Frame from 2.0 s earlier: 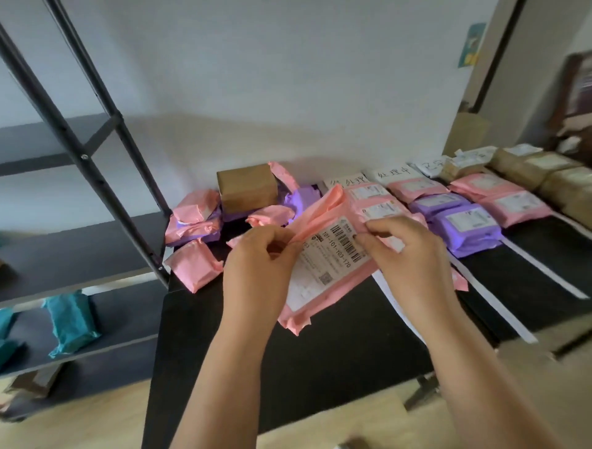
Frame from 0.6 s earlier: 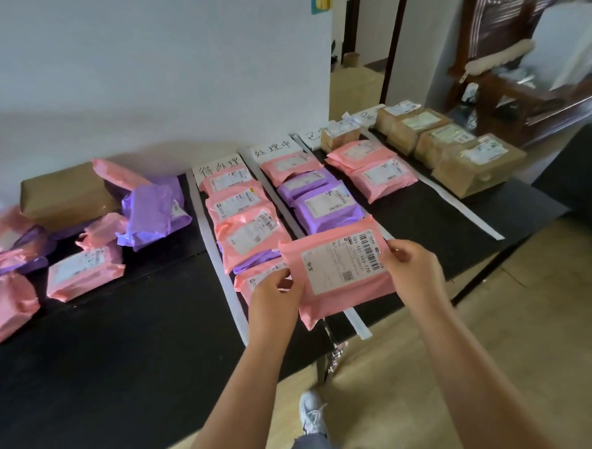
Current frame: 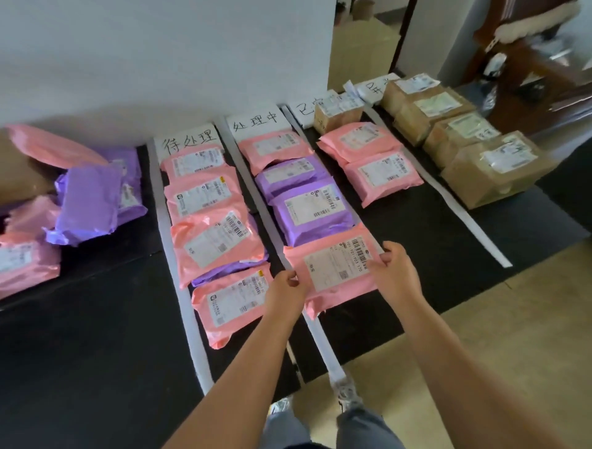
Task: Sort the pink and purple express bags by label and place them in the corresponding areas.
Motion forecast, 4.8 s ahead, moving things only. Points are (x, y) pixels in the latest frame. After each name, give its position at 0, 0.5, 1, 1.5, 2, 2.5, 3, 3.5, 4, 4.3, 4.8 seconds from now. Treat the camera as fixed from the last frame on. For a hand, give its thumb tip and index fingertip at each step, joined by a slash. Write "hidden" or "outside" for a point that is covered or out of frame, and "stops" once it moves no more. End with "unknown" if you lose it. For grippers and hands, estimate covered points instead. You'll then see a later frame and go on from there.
pink express bag: (335, 268) (328, 262) (323, 257) stops
purple express bag: (88, 204) (88, 204) (88, 204) (88, 204) (88, 204) (88, 204) (79, 203) (1, 218) outside outside outside
left hand: (304, 279)/(303, 277) (318, 272)/(312, 265) (275, 284)/(257, 269) (60, 413)/(29, 394) outside outside outside/(2, 276) outside outside outside unknown
right hand: (369, 261)/(382, 242) (359, 261)/(362, 251) (324, 246)/(317, 239) (144, 343)/(141, 325) (56, 364)/(62, 335) (78, 243)/(84, 229) (81, 227)/(79, 224) outside outside outside unknown

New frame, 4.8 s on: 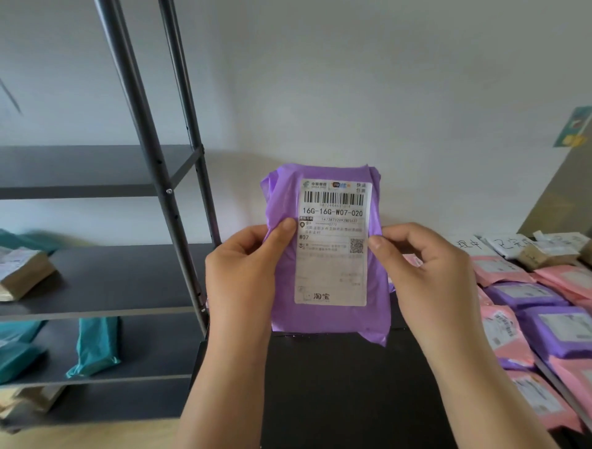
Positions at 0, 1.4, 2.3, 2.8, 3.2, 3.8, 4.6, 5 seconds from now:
purple express bag: (328, 252) (328, 252) (336, 261) (315, 244) (314, 238) (335, 229) (384, 340) (493, 379)
left hand: (292, 220)/(293, 232) (291, 231)/(297, 248) (278, 244)/(290, 243) (275, 238)/(287, 239) (272, 234)/(277, 233) (295, 246)/(300, 240) (375, 301)/(377, 309) (528, 343)/(534, 350)
right hand: (375, 238)/(371, 244) (372, 238)/(366, 250) (377, 256)/(380, 253) (369, 280)/(370, 281) (374, 265)/(350, 238) (372, 256)/(367, 248) (432, 311)/(432, 282) outside

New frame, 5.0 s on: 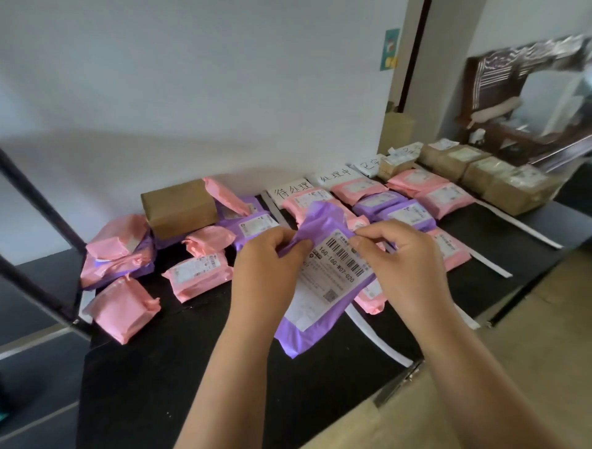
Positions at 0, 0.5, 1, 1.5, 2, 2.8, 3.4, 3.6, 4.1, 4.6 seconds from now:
purple express bag: (324, 276) (443, 273) (436, 270) (440, 260) (418, 250) (422, 239) (422, 239) (422, 239) hidden hidden
left hand: (309, 238)/(312, 243) (423, 258)/(393, 246) (421, 262)/(425, 267) (429, 250)/(429, 252) (429, 243)/(421, 244) (401, 241)/(384, 235) (271, 343)/(251, 332) (242, 345)/(224, 335) (198, 312)/(182, 307) (186, 290)/(181, 278)
right hand: (354, 240)/(353, 241) (536, 247)/(535, 252) (496, 246)/(495, 249) (476, 243)/(474, 239) (448, 234)/(448, 228) (433, 217)/(429, 202) (320, 305)/(314, 280) (291, 305)/(286, 283) (234, 273)/(237, 269) (227, 263)/(233, 265)

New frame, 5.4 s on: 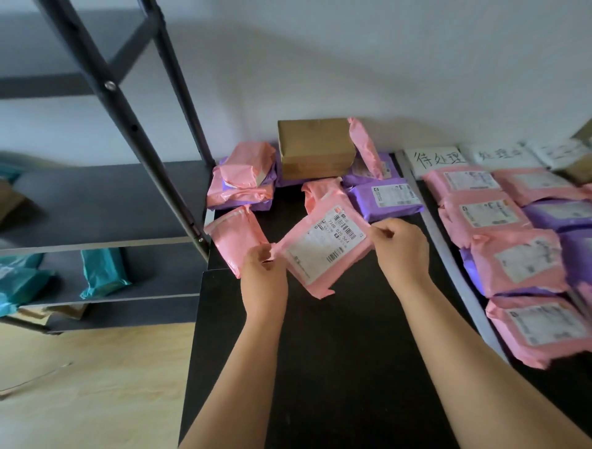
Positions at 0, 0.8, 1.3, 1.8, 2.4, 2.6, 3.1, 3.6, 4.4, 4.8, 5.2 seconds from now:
pink express bag with red handwriting: (323, 243) (262, 231) (257, 228) (237, 218) (233, 196) (269, 168) (253, 219) (249, 235) (308, 237) (445, 288) outside
left hand: (278, 253)/(268, 242) (183, 189)/(201, 205) (143, 210)/(184, 215) (110, 181)/(142, 191) (106, 182)/(136, 168) (156, 199)/(206, 202) (142, 175)/(178, 209) (122, 178)/(116, 241) (257, 226)/(261, 237) (406, 255)/(403, 270) outside
right hand: (375, 228)/(369, 232) (307, 184)/(345, 142) (330, 173)/(310, 181) (309, 159)/(290, 164) (302, 177)/(288, 201) (344, 158)/(327, 165) (324, 154)/(309, 217) (335, 176)/(324, 203) (365, 286)/(368, 288) (574, 317)/outside outside

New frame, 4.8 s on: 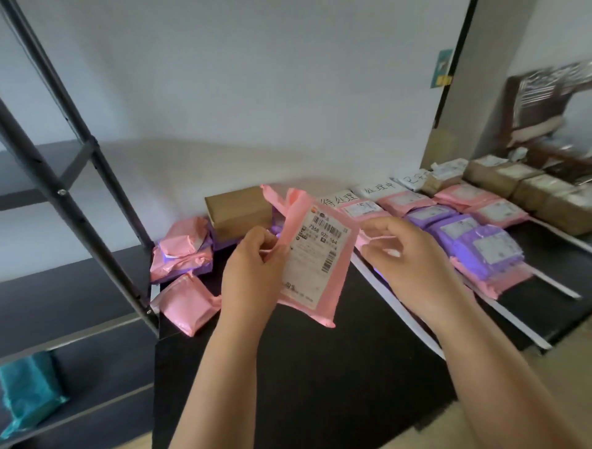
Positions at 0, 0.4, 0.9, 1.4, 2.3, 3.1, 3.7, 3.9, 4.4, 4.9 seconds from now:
pink express bag with red handwriting: (313, 257) (501, 290) outside outside (556, 231) (540, 227) (545, 229) (545, 229) hidden hidden
left hand: (280, 241)/(281, 250) (487, 257)/(484, 265) outside outside (560, 234)/(552, 235) (546, 231)/(548, 229) (533, 241)/(514, 235) (528, 282)/(500, 276) (474, 416)/(441, 402) (292, 375)/(275, 370)
right hand: (361, 244)/(357, 223) (565, 268)/(557, 245) outside outside (577, 225)/(579, 224) (558, 221)/(551, 215) (554, 215)/(542, 207) (544, 252)/(528, 243) (477, 341)/(457, 327) (305, 319)/(294, 309)

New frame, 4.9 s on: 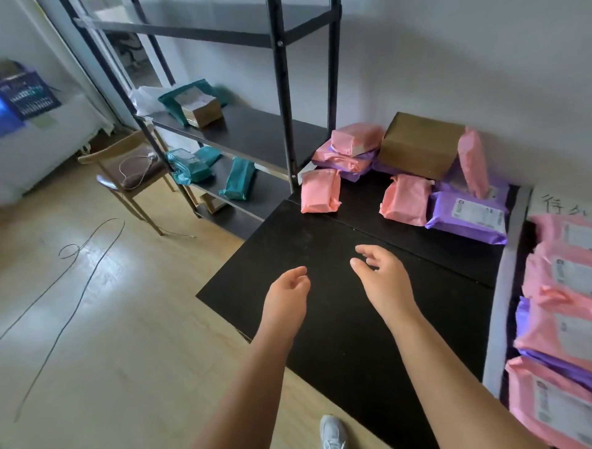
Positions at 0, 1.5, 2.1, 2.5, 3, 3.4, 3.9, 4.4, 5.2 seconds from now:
small pink express bag: (321, 191) (321, 203) (351, 207) (378, 206) (409, 211) (402, 193) (416, 186) (434, 186) (433, 211)
left hand: (304, 276)/(303, 264) (302, 217)/(303, 212) (327, 183)/(329, 187) (352, 149)/(356, 165) (385, 179)/(385, 182) (370, 163)/(374, 164) (371, 160)/(375, 170) (387, 178)/(387, 190) (392, 190)/(394, 194)
right hand: (354, 256)/(355, 243) (332, 218)/(326, 217) (385, 196)/(385, 193) (403, 182)/(410, 176) (468, 167)/(480, 162) (439, 180)/(436, 176) (466, 170)/(465, 167) (476, 181)/(466, 190) (477, 197)/(473, 191)

